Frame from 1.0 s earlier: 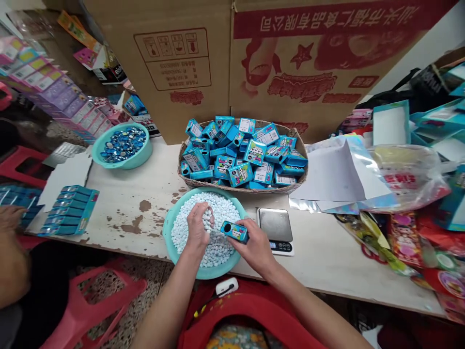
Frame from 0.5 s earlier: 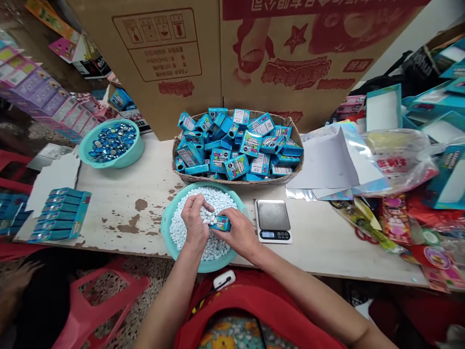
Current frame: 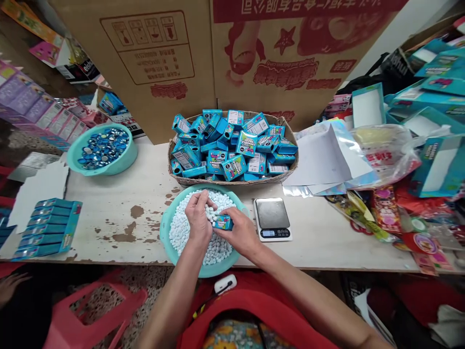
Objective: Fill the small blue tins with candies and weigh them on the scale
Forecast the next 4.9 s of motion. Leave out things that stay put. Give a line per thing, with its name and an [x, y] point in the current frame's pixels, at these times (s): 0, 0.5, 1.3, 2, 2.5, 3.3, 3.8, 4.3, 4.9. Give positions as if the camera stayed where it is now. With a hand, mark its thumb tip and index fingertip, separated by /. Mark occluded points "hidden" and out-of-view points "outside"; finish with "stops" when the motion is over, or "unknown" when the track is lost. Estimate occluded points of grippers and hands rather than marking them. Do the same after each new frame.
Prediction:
small blue candy tin: [222, 222] [223, 222] [242, 227] [234, 224] [221, 222] [224, 219] [221, 221] [218, 218] [279, 218]
left hand: [206, 192]/[207, 200] [206, 189]/[207, 195] [210, 192]/[211, 193] [210, 199]/[210, 205] [202, 196]/[203, 201] [209, 191]/[209, 199] [210, 190]/[210, 200] [218, 191]/[214, 197] [227, 199]/[225, 201]
right hand: [216, 228]/[220, 215] [216, 223]/[219, 211] [235, 228]/[240, 214] [231, 229]/[235, 218] [217, 226]/[219, 215] [219, 226]/[223, 214] [219, 226]/[223, 213] [220, 222]/[225, 211] [282, 220]/[286, 209]

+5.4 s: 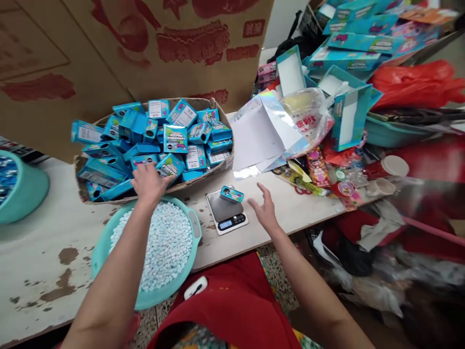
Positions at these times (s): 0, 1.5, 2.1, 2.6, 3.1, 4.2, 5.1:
small blue candy tin: [170, 167] [121, 234] [215, 257] [275, 231] [275, 225] [286, 223] [284, 229]
left hand: [175, 175]/[157, 164] [118, 240]/[104, 236] [166, 244]/[164, 237] unknown
right hand: [250, 201]/[255, 190] [191, 232]/[192, 231] [217, 256]/[221, 240] [284, 232]/[287, 226] [282, 224]/[286, 219] [292, 220]/[296, 217] [289, 228]/[294, 224]

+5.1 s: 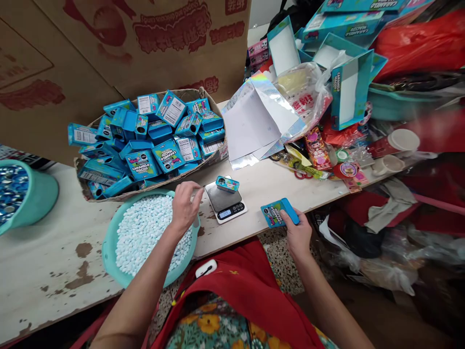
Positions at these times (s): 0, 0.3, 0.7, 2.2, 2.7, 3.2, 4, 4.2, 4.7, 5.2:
small blue candy tin: [227, 184] [227, 184] [227, 184] [227, 184] [227, 184] [227, 184] [227, 184] [229, 186] [177, 218] [180, 213]
small blue candy tin: [280, 213] [282, 214] [278, 211] [280, 214] [280, 212] [273, 213] [269, 201] stops
left hand: [201, 191]/[201, 190] [206, 183]/[204, 180] [170, 216]/[165, 219] [212, 153]/[217, 167] [180, 164]/[186, 173] [171, 213]/[167, 205] [158, 228]/[158, 224] [167, 219]/[169, 218] [133, 216]/[144, 212] [138, 221]/[141, 218]
right hand: [283, 212]/[289, 208] [286, 211]/[292, 208] [279, 209]/[286, 206] [284, 207]/[289, 205] [284, 207]/[290, 205] [273, 210]/[279, 207] [255, 204]/[274, 190] [226, 192]/[234, 182] [164, 230]/[157, 224] [170, 228]/[168, 216]

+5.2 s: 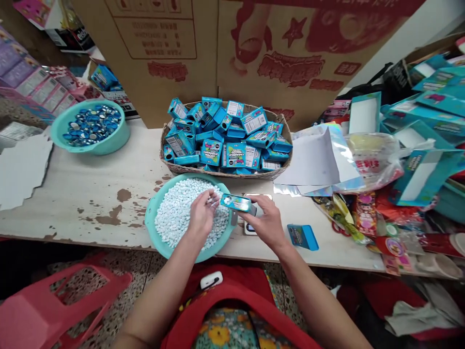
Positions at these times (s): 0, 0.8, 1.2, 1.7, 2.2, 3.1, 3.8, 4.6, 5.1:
small blue candy tin: [238, 204] [269, 204] [269, 204] [269, 204] [269, 204] [275, 204] [234, 207] [229, 206] [169, 194]
left hand: [210, 192]/[212, 191] [209, 193]/[207, 192] [221, 190]/[218, 190] [238, 188]/[235, 188] [265, 198]/[265, 185] [281, 210]/[286, 203] [220, 191]/[226, 190] [212, 215]/[216, 191] unknown
right hand: [242, 211]/[245, 200] [290, 222]/[295, 215] [300, 238]/[298, 234] [308, 242]/[305, 238] [314, 243]/[310, 239] [309, 239]/[314, 231] [232, 215]/[238, 204] [219, 216]/[225, 203] [326, 227]/[332, 222]

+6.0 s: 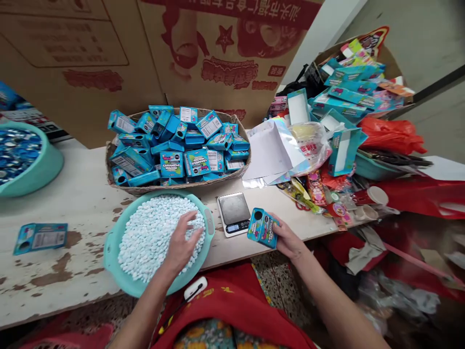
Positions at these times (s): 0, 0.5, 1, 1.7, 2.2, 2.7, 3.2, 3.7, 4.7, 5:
small blue candy tin: [264, 228] [217, 232] [214, 237] [181, 243] [182, 233] [182, 234] [180, 234] [190, 232] [180, 234] [176, 235]
handful of white candies: hidden hidden hidden [148, 247] [150, 237] [153, 235] [154, 231] [153, 233] [151, 237] [149, 236]
left hand: [200, 229]/[197, 212] [218, 240]/[214, 225] [170, 226]/[162, 221] [138, 229]/[146, 235] [139, 217]/[146, 224] [142, 212]/[147, 216] [144, 209]/[150, 215] [145, 207]/[150, 209] [140, 221]/[143, 224] [135, 215]/[141, 222]
right hand: [273, 224]/[263, 214] [227, 234]/[217, 222] [200, 240]/[206, 227] [170, 255]/[167, 243] [169, 246]/[168, 232] [169, 241]/[169, 228] [169, 240]/[167, 227] [176, 238]/[179, 223] [172, 244]/[170, 230] [168, 245]/[166, 231]

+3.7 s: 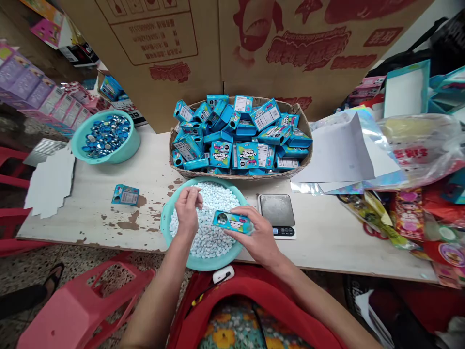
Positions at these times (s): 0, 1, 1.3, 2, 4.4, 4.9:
small blue candy tin: [232, 222] [221, 223] [217, 222] [221, 223] hidden hidden
left hand: [200, 190]/[202, 192] [197, 201]/[198, 205] [194, 196]/[196, 203] [201, 193]/[203, 201] outside [147, 293]/[150, 283]
right hand: [224, 226]/[228, 212] [218, 229]/[218, 216] stops

